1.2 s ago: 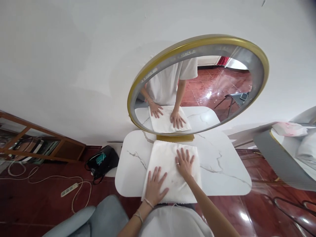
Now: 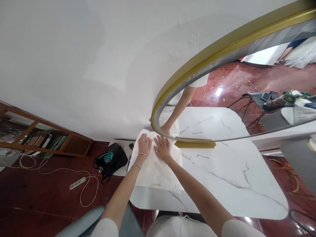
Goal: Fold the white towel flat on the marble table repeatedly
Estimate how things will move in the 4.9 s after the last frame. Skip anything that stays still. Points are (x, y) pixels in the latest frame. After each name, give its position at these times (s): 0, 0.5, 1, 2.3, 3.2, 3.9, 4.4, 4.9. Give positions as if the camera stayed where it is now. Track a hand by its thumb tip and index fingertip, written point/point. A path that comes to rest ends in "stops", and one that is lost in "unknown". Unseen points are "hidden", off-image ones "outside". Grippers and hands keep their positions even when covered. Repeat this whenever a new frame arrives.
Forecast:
white towel: (157, 163) (157, 158) (160, 179) (157, 184) (159, 168) (183, 184) (186, 179) (185, 182)
left hand: (151, 141)/(150, 140) (150, 140)/(148, 133) (151, 159)/(150, 150) (147, 188)/(143, 177) (153, 162)/(150, 152) (171, 183)/(170, 171) (176, 178)/(176, 168) (166, 148)/(166, 146)
right hand: (156, 146)/(155, 139) (153, 142)/(156, 134) (155, 163)/(152, 153) (157, 192)/(153, 179) (157, 186)/(154, 169) (179, 210)/(175, 189) (183, 190)/(180, 176) (203, 155)/(205, 153)

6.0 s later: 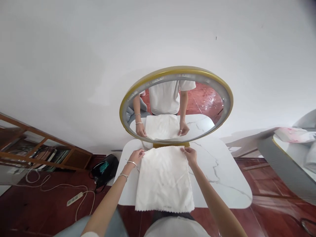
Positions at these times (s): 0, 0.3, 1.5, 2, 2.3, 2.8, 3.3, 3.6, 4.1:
white towel: (164, 179) (164, 183) (143, 119) (144, 118) (146, 112) (170, 100) (163, 101) (158, 104) (189, 95)
left hand: (145, 154)/(145, 154) (136, 155)/(137, 155) (126, 118)/(118, 108) (123, 112)/(121, 106) (124, 107)/(122, 99) (167, 95)/(168, 87) (138, 96)/(132, 87) (132, 102)/(128, 93) (198, 76)/(199, 63)
right hand: (181, 147)/(182, 149) (185, 155)/(187, 154) (150, 118)/(147, 112) (143, 112)/(138, 111) (137, 108)/(135, 108) (178, 97)/(174, 92) (151, 99)/(147, 91) (146, 101)/(137, 90) (200, 90)/(215, 72)

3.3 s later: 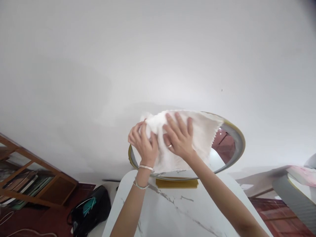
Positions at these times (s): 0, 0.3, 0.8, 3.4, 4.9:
white towel: (178, 140) (171, 141) (204, 136) (191, 180) (178, 164)
left hand: (152, 132)/(147, 123) (145, 137)/(142, 128) (213, 121)/(212, 110) (184, 172)/(184, 174) (164, 158)/(169, 159)
right hand: (165, 136)/(162, 128) (160, 137)/(153, 126) (214, 131)/(228, 118) (192, 177)/(190, 178) (184, 158)/(184, 154)

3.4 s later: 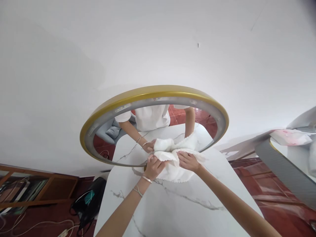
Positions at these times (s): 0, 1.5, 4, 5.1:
white towel: (175, 165) (156, 155) (128, 161) (194, 147)
left hand: (167, 160)/(167, 161) (135, 154)/(142, 153) (105, 166)/(102, 157) (217, 148)/(227, 137)
right hand: (178, 160)/(176, 161) (165, 146)/(165, 141) unknown

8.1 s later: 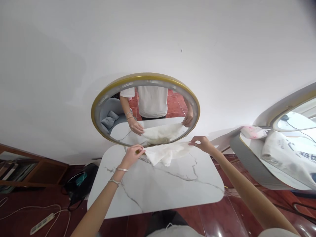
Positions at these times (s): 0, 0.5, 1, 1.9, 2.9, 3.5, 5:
white towel: (166, 153) (172, 160) (177, 165) (190, 185) (190, 181) (190, 160) (193, 165)
left hand: (145, 150)/(143, 154) (140, 150)/(137, 152) (142, 144)/(138, 147) (152, 159)/(155, 156) (184, 166)/(183, 157) (183, 142)/(181, 140) (186, 150)/(184, 142)
right hand: (189, 143)/(192, 145) (205, 146)/(208, 147) (214, 148)/(213, 149) (224, 151)/(221, 148) (195, 160)/(192, 151) (187, 143)/(184, 137) (192, 152)/(192, 143)

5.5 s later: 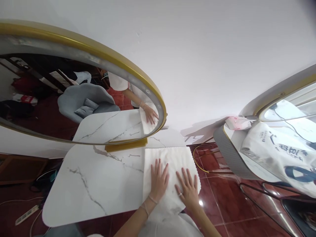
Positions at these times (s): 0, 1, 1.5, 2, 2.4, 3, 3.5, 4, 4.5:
white towel: (170, 179) (168, 169) (156, 178) (121, 186) (137, 182) (105, 191) (90, 184) (95, 168) (88, 181)
left hand: (168, 176)/(168, 164) (169, 188)/(166, 170) (155, 200)/(153, 182) (117, 202)/(117, 189) (133, 168)/(131, 156) (102, 177)/(101, 166) (88, 160)/(87, 155) (92, 146)/(93, 141) (87, 158)/(87, 150)
right hand: (177, 184)/(177, 172) (168, 152)/(169, 142) (158, 160)/(159, 150) (127, 169)/(127, 157) (143, 164)/(143, 154) (113, 174)/(112, 164) (91, 171)/(92, 161) (96, 147)/(100, 144) (92, 163)/(91, 155)

